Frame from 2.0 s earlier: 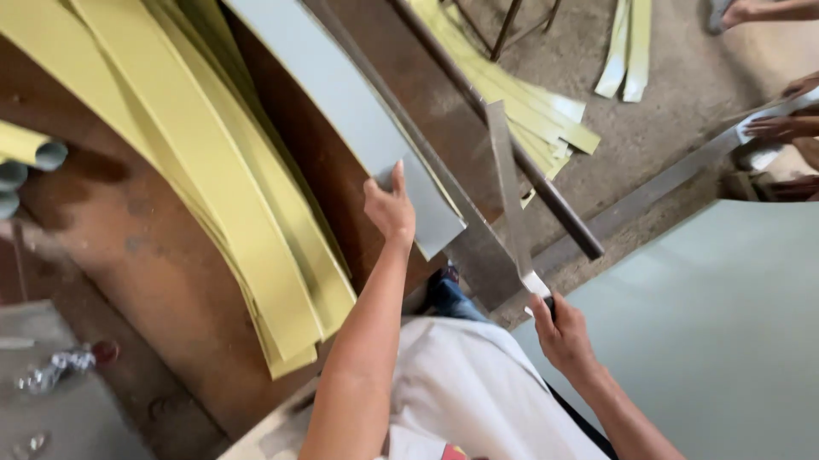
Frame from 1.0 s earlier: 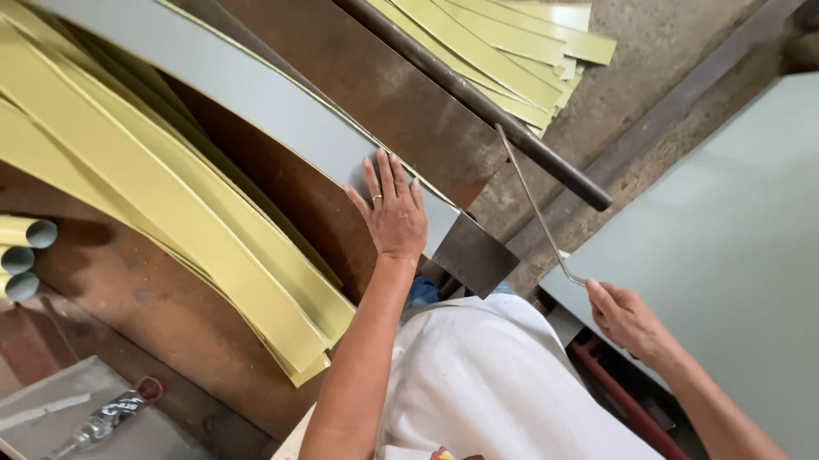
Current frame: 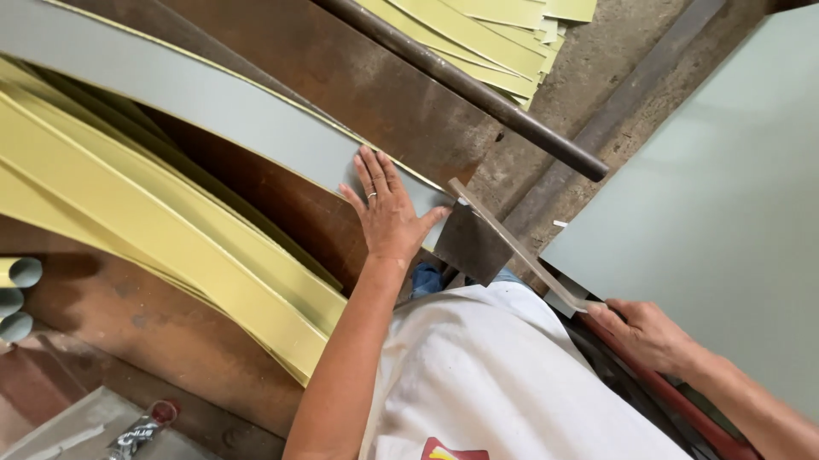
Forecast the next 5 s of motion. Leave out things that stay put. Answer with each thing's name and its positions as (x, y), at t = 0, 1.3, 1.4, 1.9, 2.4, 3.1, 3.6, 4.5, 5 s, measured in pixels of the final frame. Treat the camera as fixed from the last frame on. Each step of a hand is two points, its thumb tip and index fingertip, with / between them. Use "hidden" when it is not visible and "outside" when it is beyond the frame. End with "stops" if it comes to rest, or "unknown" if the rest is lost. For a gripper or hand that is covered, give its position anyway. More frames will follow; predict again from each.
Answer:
flat metal beater with black handle: (535, 266) (446, 174) (463, 165) (448, 211) (431, 159) (426, 167) (393, 153) (482, 229) (424, 194)
curved gray and yellow metal strip: (205, 96) (219, 101) (220, 110) (219, 109) (216, 113) (243, 124) (254, 124) (310, 168) (324, 169)
left hand: (447, 212)/(372, 152) (403, 215)/(384, 219) (398, 212)/(383, 221) (402, 212)/(383, 226) (425, 242)/(405, 235) (368, 191)/(356, 199) (372, 192)/(359, 202) (417, 226)/(410, 221) (382, 202)/(374, 205)
right hand: (593, 305)/(604, 299) (502, 261)/(532, 263) (505, 272)/(534, 271) (493, 271)/(525, 275) (475, 251)/(509, 256) (457, 226)/(487, 228) (439, 205)/(472, 211) (527, 277)/(556, 273) (478, 241)/(512, 245)

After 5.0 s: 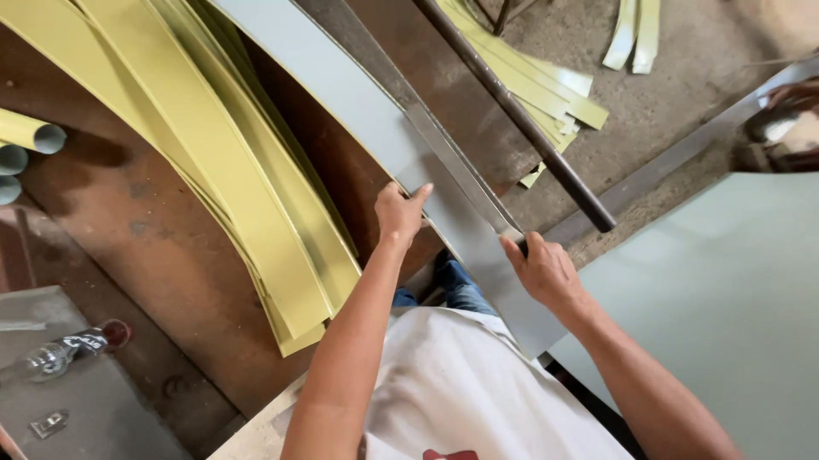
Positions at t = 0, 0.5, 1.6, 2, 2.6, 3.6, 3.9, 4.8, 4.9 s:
flat metal beater with black handle: (471, 189) (506, 159) (471, 129) (485, 131) (447, 173) (441, 101) (417, 111) (417, 125) (415, 104)
curved gray and yellow metal strip: (390, 141) (399, 142) (440, 184) (445, 204) (445, 217) (449, 214) (446, 213) stops
left hand: (430, 186)/(419, 188) (435, 181)/(425, 187) (417, 171)/(372, 109) (422, 175)/(369, 111) (430, 204)/(378, 139) (388, 141)/(330, 70) (392, 144)/(330, 74) (368, 122)/(311, 53) (369, 123)/(309, 50)
right hand: (507, 243)/(534, 254) (518, 239)/(542, 254) (498, 207)/(527, 224) (506, 219)/(532, 239) (477, 215)/(505, 226) (466, 181)/(492, 204) (445, 180)/(476, 197) stops

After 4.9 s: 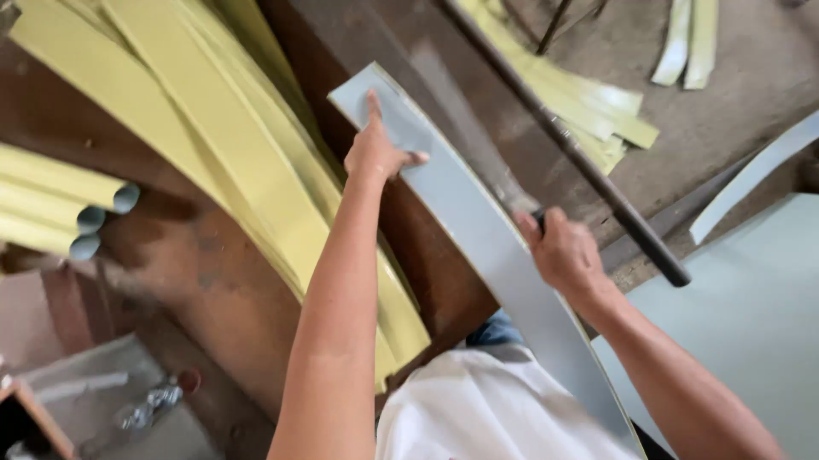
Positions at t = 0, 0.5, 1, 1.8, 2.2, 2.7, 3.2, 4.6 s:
flat metal beater with black handle: (476, 147) (499, 130) (447, 120) (472, 129) (503, 222) (578, 225) (728, 119) (475, 200)
curved gray and yellow metal strip: (505, 262) (503, 252) (507, 264) (506, 261) (511, 276) (521, 262) (628, 147) hidden
curved gray and yellow metal strip: (256, 147) (256, 147) (256, 147) (256, 147) (256, 147) (256, 147) (256, 147) (191, 178)
left hand: (422, 162)/(361, 91) (421, 155)/(356, 87) (422, 162)/(357, 92) (418, 158)/(352, 88) (405, 154)/(342, 84) (392, 133)/(328, 122) (616, 120)/(579, 103) (315, 294)/(240, 301)
right hand: (514, 224)/(544, 240) (526, 223)/(550, 233) (481, 180)/(513, 193) (501, 202)/(532, 218) (532, 283)/(567, 288) (582, 313)/(605, 321) (720, 225)/(755, 231) (517, 264)/(540, 260)

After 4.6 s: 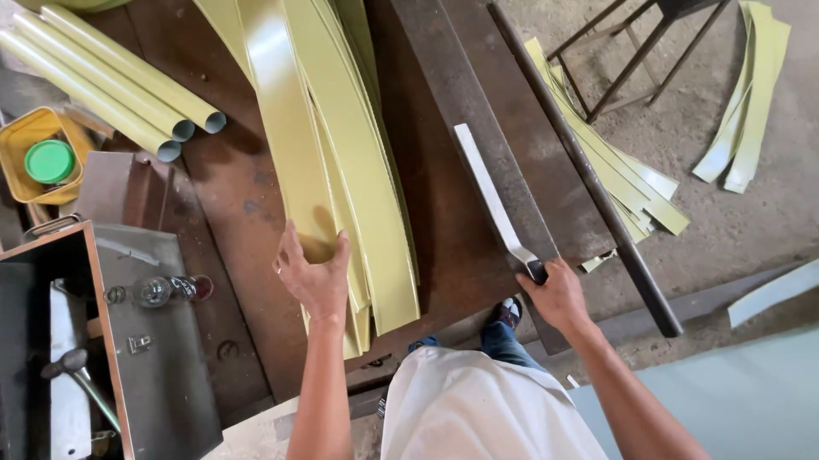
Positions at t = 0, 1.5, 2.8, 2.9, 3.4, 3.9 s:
flat metal beater with black handle: (498, 211) (575, 236) (644, 352) (675, 301) (619, 276) (608, 307)
curved gray and yellow metal strip: (284, 121) (458, 69) (482, 78) (480, 74) (471, 82) (474, 72)
left hand: (343, 237)/(287, 222) (531, 193)/(513, 169) (530, 190)/(521, 163) stops
right hand: (521, 276)/(543, 279) (600, 292)/(616, 295) (662, 384)/(659, 403) (652, 372)/(649, 395) (662, 334)/(665, 370) (669, 317)/(664, 340)

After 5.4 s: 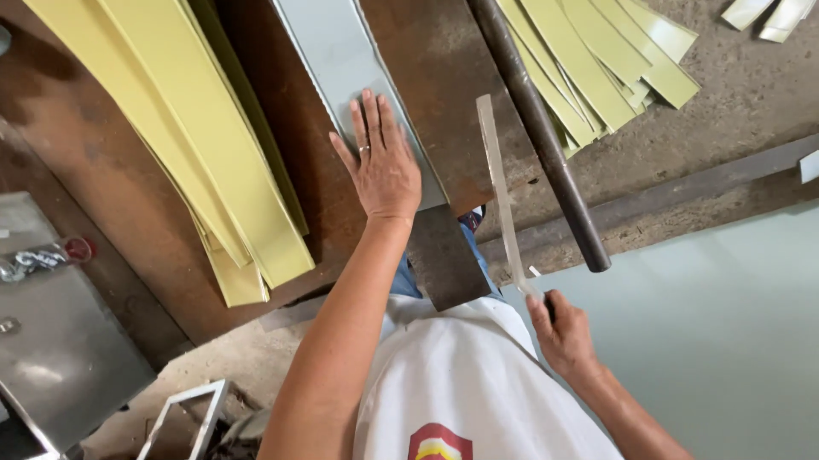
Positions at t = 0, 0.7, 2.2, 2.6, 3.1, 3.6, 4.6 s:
flat metal beater with black handle: (507, 224) (519, 242) (558, 173) (514, 239) (425, 202) (542, 203) (514, 187)
curved gray and yellow metal strip: (320, 19) outside outside outside outside (317, 21) (328, 31)
left hand: (400, 133)/(379, 98) (410, 135)/(390, 102) (383, 115)/(370, 75) (384, 113)/(369, 70) (381, 111)/(370, 70) (384, 113)/(369, 70) (387, 114)/(373, 71)
right hand: (531, 297)/(544, 317) (521, 324)/(533, 345) (571, 235)/(549, 282) (524, 258)/(509, 294) (460, 274)/(463, 311) (553, 276)/(536, 319) (532, 212)/(519, 261)

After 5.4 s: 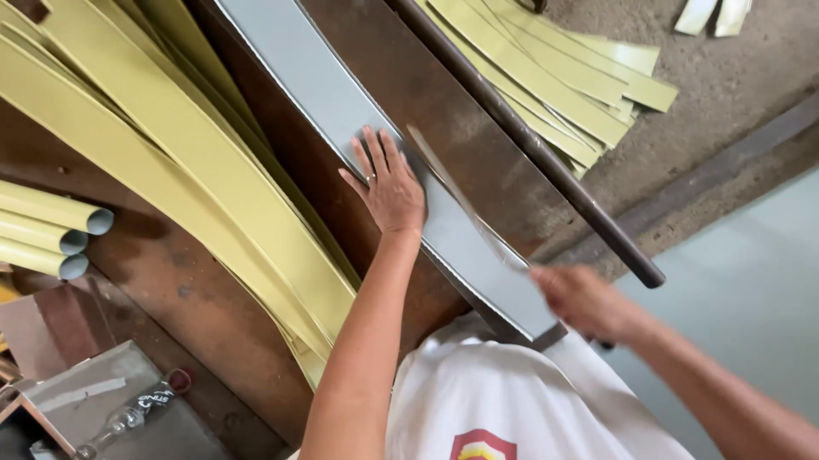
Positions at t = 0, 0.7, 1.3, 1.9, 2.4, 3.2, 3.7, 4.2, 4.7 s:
flat metal beater with black handle: (484, 227) (499, 202) (603, 280) (622, 313) (538, 314) (591, 207) (513, 244) (560, 213) (534, 172)
curved gray and yellow metal strip: (358, 141) (357, 141) (433, 238) (428, 225) (431, 225) (427, 220) (429, 218) (439, 228) (432, 228)
left hand: (397, 157)/(377, 127) (399, 156)/(378, 128) (498, 286)/(436, 212) (502, 294)/(441, 220) (503, 292)/(442, 220) (471, 247)/(399, 161) (472, 246)/(402, 163) (440, 215)/(366, 133) (433, 219)/(364, 129)
right hand: (550, 259)/(558, 284) (520, 254)/(538, 289) (610, 350)/(633, 356) (642, 356)/(634, 389) (578, 368)/(580, 386) (624, 273)/(613, 313) (563, 287)/(585, 327) (586, 248)/(589, 288) (568, 204)/(561, 248)

